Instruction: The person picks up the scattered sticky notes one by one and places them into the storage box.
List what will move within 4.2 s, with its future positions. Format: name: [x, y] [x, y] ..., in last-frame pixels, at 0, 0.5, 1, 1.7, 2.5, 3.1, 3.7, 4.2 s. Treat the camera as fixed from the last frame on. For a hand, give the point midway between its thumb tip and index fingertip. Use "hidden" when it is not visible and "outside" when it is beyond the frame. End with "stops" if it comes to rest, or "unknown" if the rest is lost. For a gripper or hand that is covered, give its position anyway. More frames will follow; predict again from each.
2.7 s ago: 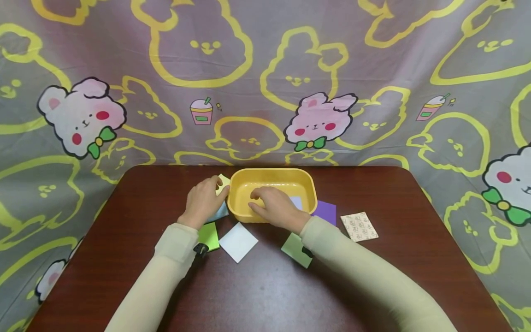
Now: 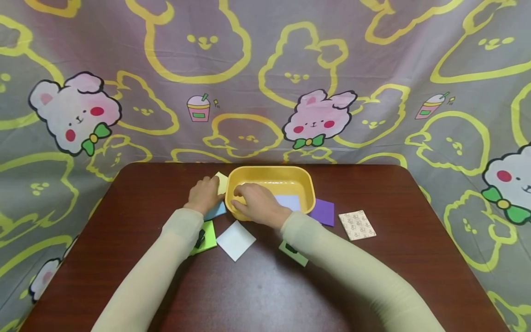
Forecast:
pale yellow sticky note pad: [221, 183] [221, 182] [219, 179] [219, 176] [218, 173] stops
left hand: [220, 190] [219, 189] [217, 188] [214, 190] [209, 184] [208, 183] [206, 181] [204, 179]
right hand: [233, 200] [233, 201] [233, 201] [231, 199] [230, 197] [227, 194] [223, 192] [220, 190]

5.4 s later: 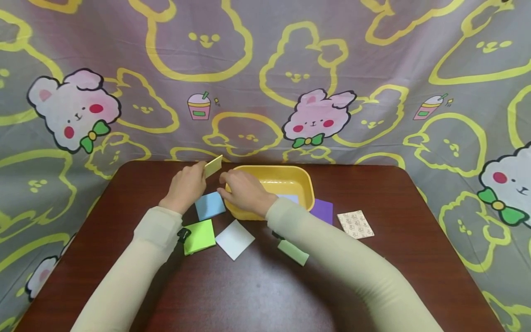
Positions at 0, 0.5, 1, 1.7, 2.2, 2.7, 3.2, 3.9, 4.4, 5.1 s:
pale yellow sticky note pad: [212, 167] [214, 165] [216, 164] [219, 163] [226, 163] [231, 164] [235, 165] [240, 168] [242, 171] [248, 175]
left hand: [202, 172] [203, 170] [205, 169] [209, 169] [215, 168] [221, 167] [226, 169] [232, 169] [234, 172] [239, 176]
right hand: [219, 187] [219, 188] [220, 186] [225, 185] [230, 182] [235, 183] [239, 184] [243, 185] [246, 186] [248, 188]

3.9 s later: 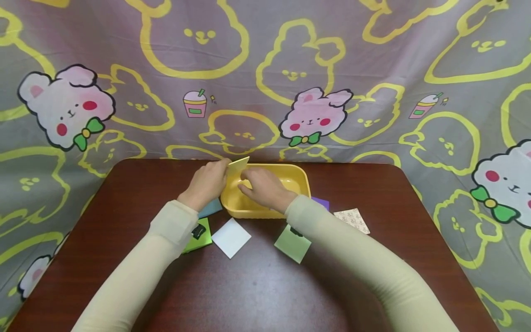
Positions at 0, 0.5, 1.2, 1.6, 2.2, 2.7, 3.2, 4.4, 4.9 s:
pale yellow sticky note pad: [236, 166] [239, 169] [245, 174] [246, 177] [248, 182] [251, 186] [250, 187] [251, 190] [256, 191]
left hand: [228, 167] [230, 171] [235, 175] [237, 179] [241, 181] [243, 183] [244, 182] [249, 183] [251, 182]
right hand: [239, 183] [243, 185] [245, 186] [247, 188] [250, 189] [252, 191] [252, 192] stops

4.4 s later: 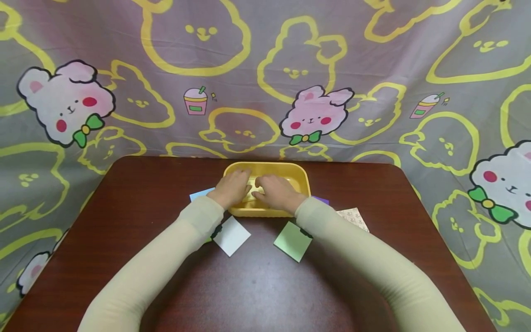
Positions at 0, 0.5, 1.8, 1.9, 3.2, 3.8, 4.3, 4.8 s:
left hand: [249, 181] [251, 181] [251, 182] [252, 182] [258, 186] [263, 187] [269, 189] [272, 191]
right hand: [254, 191] [256, 191] [259, 188] [260, 188] [265, 188] [269, 187] [273, 188] [281, 188]

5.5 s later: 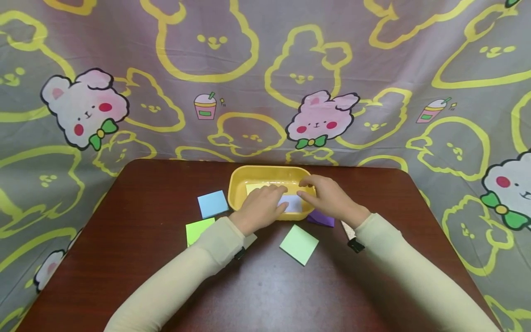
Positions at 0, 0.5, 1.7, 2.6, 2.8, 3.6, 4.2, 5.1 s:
left hand: [287, 198] [289, 201] [301, 206] [310, 208] [311, 209] [310, 210] stops
right hand: [299, 190] [310, 191] [335, 194] [330, 201] [327, 204] [323, 211] [324, 210] [329, 204]

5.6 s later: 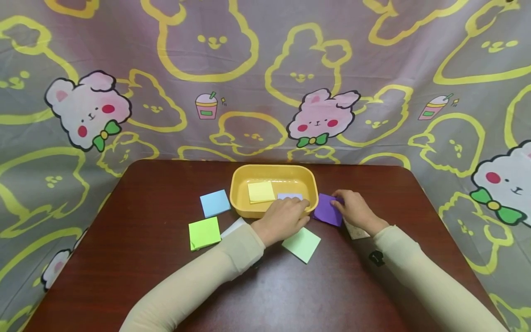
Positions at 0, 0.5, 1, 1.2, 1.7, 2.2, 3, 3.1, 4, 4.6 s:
dark purple sticky note pad: [329, 209] [331, 208] [338, 205] [340, 202] [344, 198] [344, 196] [339, 193] [338, 193] [330, 191] [323, 189]
left hand: [309, 212] [310, 213] [317, 212] [318, 211] [320, 208] [319, 208] [318, 202] [318, 202] [313, 198] [308, 197]
right hand: [333, 200] [334, 198] [341, 195] [344, 193] [348, 189] [347, 186] [343, 182] [342, 182] [333, 179] [327, 180]

